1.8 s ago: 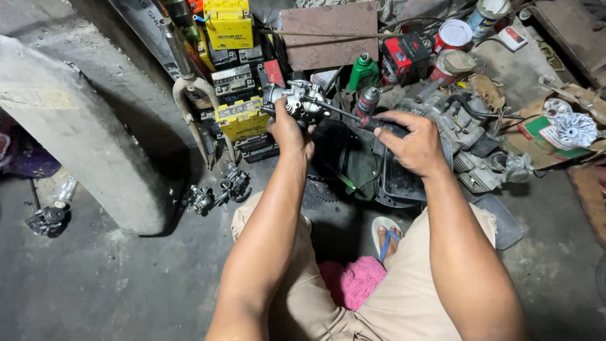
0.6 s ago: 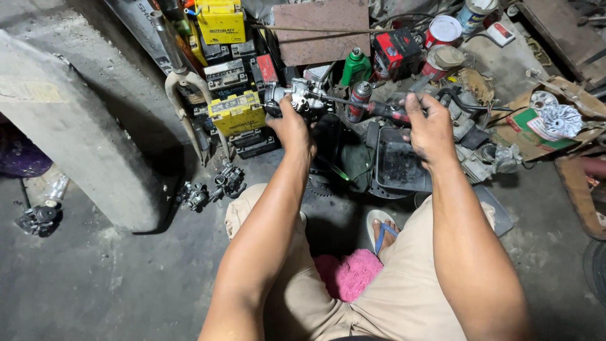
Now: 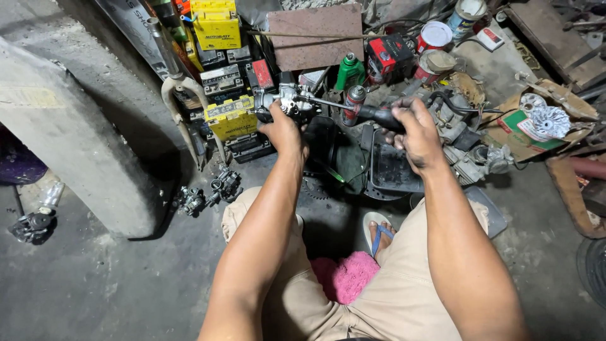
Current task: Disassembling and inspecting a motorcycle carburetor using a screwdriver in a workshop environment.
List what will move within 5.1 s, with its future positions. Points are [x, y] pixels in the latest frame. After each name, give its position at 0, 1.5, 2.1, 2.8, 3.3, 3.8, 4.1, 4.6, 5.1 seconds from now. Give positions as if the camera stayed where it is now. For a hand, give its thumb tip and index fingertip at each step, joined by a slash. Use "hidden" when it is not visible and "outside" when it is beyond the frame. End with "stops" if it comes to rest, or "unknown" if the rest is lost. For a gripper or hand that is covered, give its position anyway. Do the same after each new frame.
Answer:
right hand: [396, 107]/[393, 106] [404, 100]/[395, 125] [388, 108]/[388, 116] [387, 114]/[391, 111] [393, 109]/[391, 125] [389, 114]/[386, 120] [398, 111]/[390, 126] [387, 113]/[388, 120] [397, 109]/[391, 128]

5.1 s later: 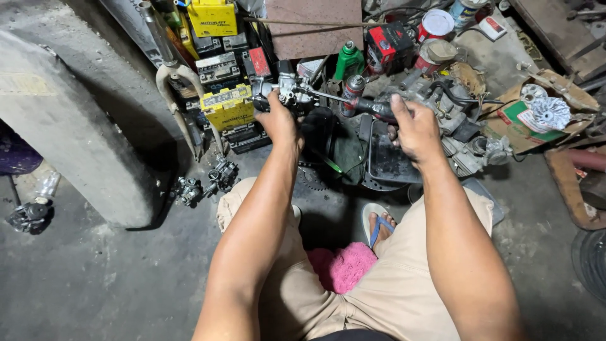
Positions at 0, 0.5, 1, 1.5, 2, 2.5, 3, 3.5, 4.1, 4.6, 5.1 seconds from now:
right hand: [396, 97]/[389, 117] [382, 108]/[387, 106] [386, 105]/[386, 114] [395, 97]/[382, 112] [382, 111]/[385, 106] [395, 102]/[389, 123] [391, 104]/[382, 116] [385, 106]/[384, 110] [386, 106]/[385, 107] [382, 107]/[382, 117] [389, 104]/[384, 121]

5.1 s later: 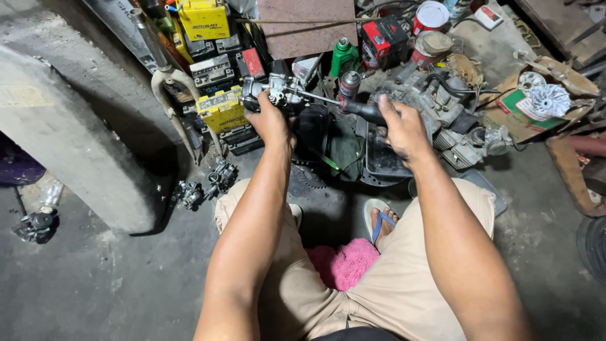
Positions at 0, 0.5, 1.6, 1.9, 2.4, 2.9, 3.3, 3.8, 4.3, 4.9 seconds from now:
left hand: [267, 86]/[251, 100] [266, 87]/[250, 102] [267, 86]/[260, 99] [265, 85]/[253, 98] [266, 99]/[251, 113] [267, 98]/[253, 113] [271, 93]/[255, 108] [266, 102]/[253, 114] [269, 101]/[253, 114] [266, 94]/[251, 108]
right hand: [383, 99]/[378, 117] [375, 106]/[377, 107] [377, 100]/[379, 104] [382, 97]/[380, 100] [372, 103]/[373, 107] [379, 96]/[376, 113] [378, 94]/[374, 103] [371, 102]/[372, 104] [386, 99]/[381, 114] [371, 111]/[375, 108]

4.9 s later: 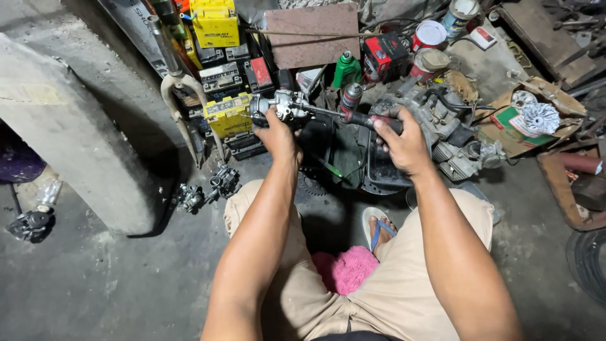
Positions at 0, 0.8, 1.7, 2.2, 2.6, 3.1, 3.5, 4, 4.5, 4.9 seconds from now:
right hand: [375, 122]/[379, 119] [377, 114]/[379, 116] [382, 108]/[379, 119] [377, 115]/[380, 114] [377, 123]/[381, 120] [377, 122]/[381, 120] [377, 117]/[378, 118] [382, 108]/[379, 124] [384, 104]/[377, 118] [380, 101]/[372, 117]

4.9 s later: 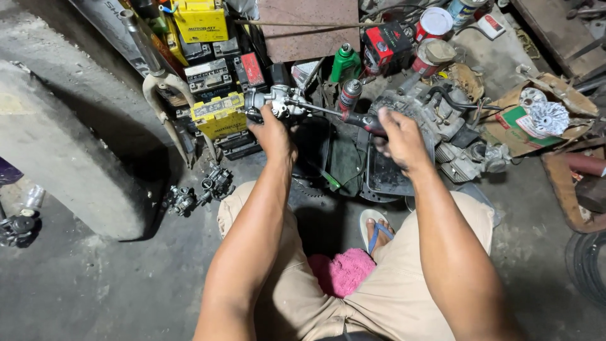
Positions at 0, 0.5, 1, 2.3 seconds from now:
silver motorcycle carburetor with black cap: [276, 103] [275, 102] [278, 107] [303, 117]
screwdriver with black and red handle: [347, 117] [345, 129] [356, 140] [342, 175]
left hand: [271, 103]/[252, 115] [269, 103]/[250, 113] [271, 105]/[249, 109] [293, 98]/[293, 102]
right hand: [384, 107]/[375, 123] [359, 140]/[361, 124] [367, 150]/[371, 138] [336, 164]/[349, 158]

